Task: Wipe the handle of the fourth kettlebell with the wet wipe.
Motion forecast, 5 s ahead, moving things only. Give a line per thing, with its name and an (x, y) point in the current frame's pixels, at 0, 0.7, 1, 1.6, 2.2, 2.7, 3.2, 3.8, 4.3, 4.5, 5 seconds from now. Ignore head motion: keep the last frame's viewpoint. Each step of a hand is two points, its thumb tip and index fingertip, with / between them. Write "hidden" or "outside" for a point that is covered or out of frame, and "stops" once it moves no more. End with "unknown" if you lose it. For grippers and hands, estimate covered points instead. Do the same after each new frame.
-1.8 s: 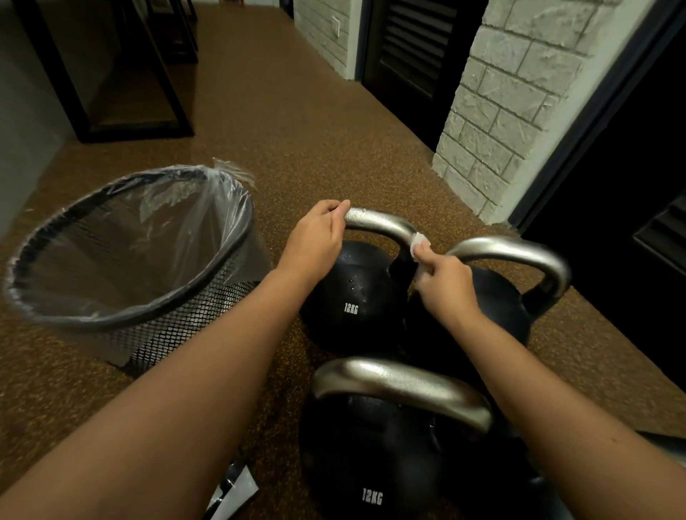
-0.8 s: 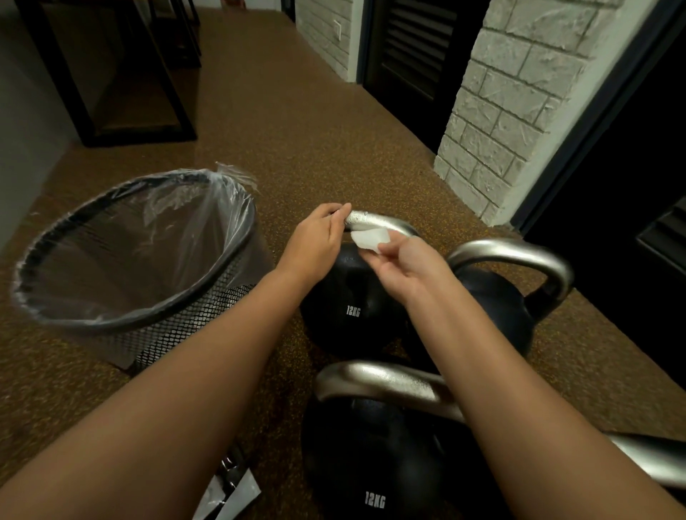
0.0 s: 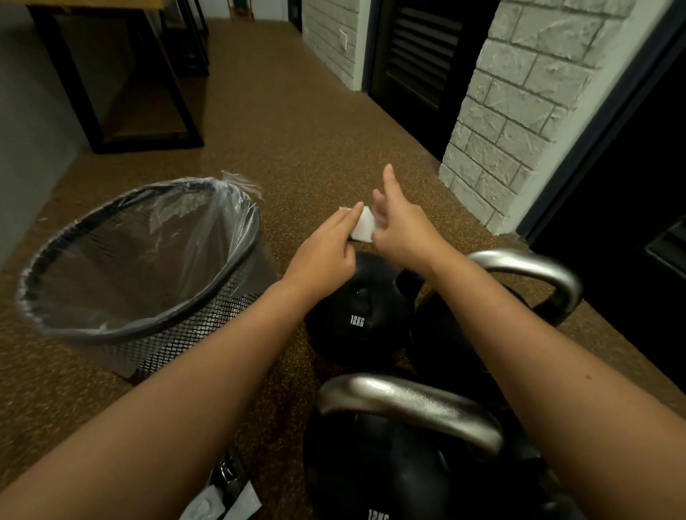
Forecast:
white wet wipe: (362, 223) (364, 220) (360, 219) (357, 227) (364, 218) (358, 209) (357, 221) (371, 231) (368, 241) (357, 249) (349, 201)
left hand: (346, 243)/(360, 199) (366, 239)/(365, 226) (351, 240)/(365, 218) (347, 251)/(363, 230) (371, 219)/(374, 214) (361, 209)/(362, 221) (341, 257)/(366, 222) (344, 275)/(374, 241) (338, 282)/(369, 251) (339, 284)/(363, 248) (335, 202)/(345, 180)
right hand: (373, 234)/(387, 162) (392, 248)/(394, 218) (389, 252)/(394, 215) (392, 251)/(393, 216) (396, 256)/(393, 216) (395, 258)/(392, 217) stops

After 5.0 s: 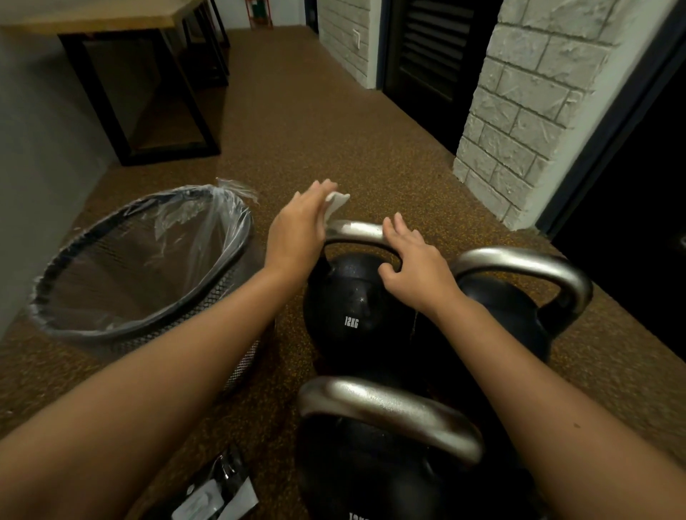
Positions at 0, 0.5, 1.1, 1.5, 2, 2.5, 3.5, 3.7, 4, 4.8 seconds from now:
white wet wipe: (336, 203) (339, 218) (341, 212) (343, 220) (318, 226) (305, 240) (313, 239) (307, 250) (318, 245) (306, 252)
left hand: (321, 204)/(331, 181) (335, 216)/(347, 221) (339, 207)/(333, 223) (331, 224)/(344, 221) (313, 232)/(323, 219) (304, 238)/(310, 230) (322, 265)/(322, 232) (323, 267)/(318, 234) (319, 281)/(328, 243) (305, 260)/(311, 247)

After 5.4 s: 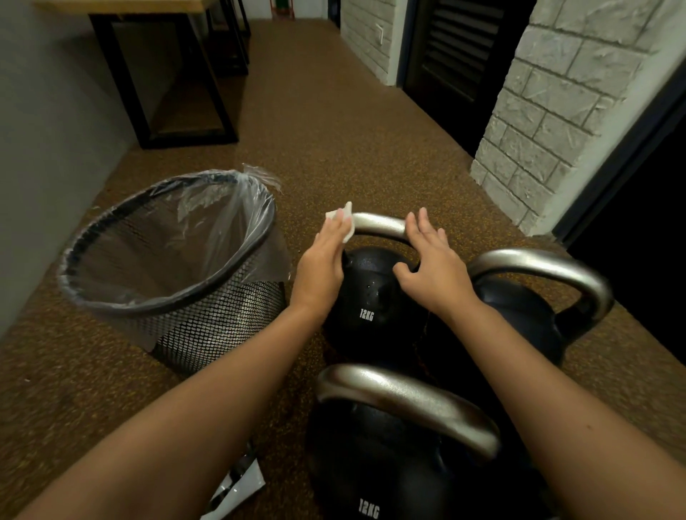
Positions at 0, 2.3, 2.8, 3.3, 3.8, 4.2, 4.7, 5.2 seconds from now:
white wet wipe: (343, 220) (368, 237) (374, 239) (362, 240) (344, 219) (383, 209) (337, 217) (368, 212)
left hand: (340, 245)/(349, 213) (354, 235)/(356, 241) (362, 246)/(366, 253) (354, 237)/(359, 238) (330, 208)/(332, 203) (370, 232)/(388, 207) (340, 223)/(346, 208) (353, 235)/(369, 217)
right hand: (397, 263)/(409, 209) (399, 261)/(409, 209) (398, 262)/(408, 211) (389, 251)/(408, 210) (394, 242)/(406, 211) (396, 240)/(406, 212) (402, 236)/(406, 211) (405, 234)/(406, 211)

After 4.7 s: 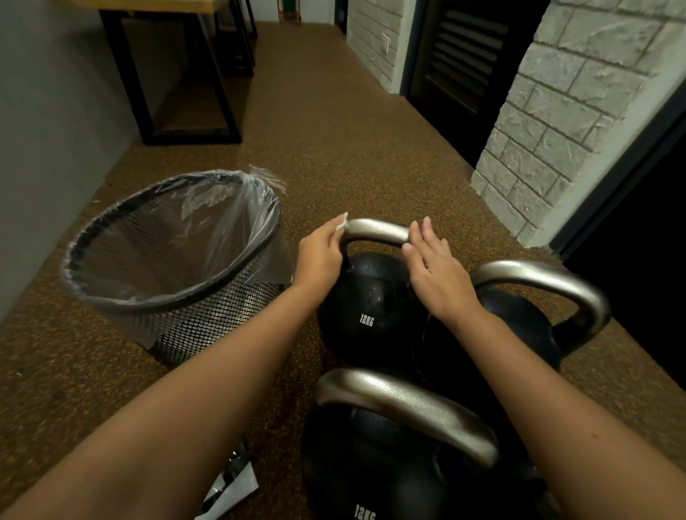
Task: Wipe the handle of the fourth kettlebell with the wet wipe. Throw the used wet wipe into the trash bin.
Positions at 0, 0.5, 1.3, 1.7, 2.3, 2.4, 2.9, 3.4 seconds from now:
white wet wipe: (342, 222) (372, 218) (380, 220) (350, 216) (331, 229) (332, 227) (330, 236) (401, 249)
left hand: (344, 229)/(350, 213) (357, 241)/(373, 223) (370, 224)/(384, 221) (346, 216)/(356, 221) (339, 239)/(336, 224) (345, 234)/(343, 221) (340, 234)/(337, 232) (388, 239)/(403, 241)
right hand: (406, 244)/(410, 219) (409, 242)/(410, 219) (408, 243)/(410, 220) (406, 242)/(409, 219) (407, 241)/(411, 219) (407, 241)/(410, 219) (407, 241)/(411, 219) (423, 222)/(411, 221)

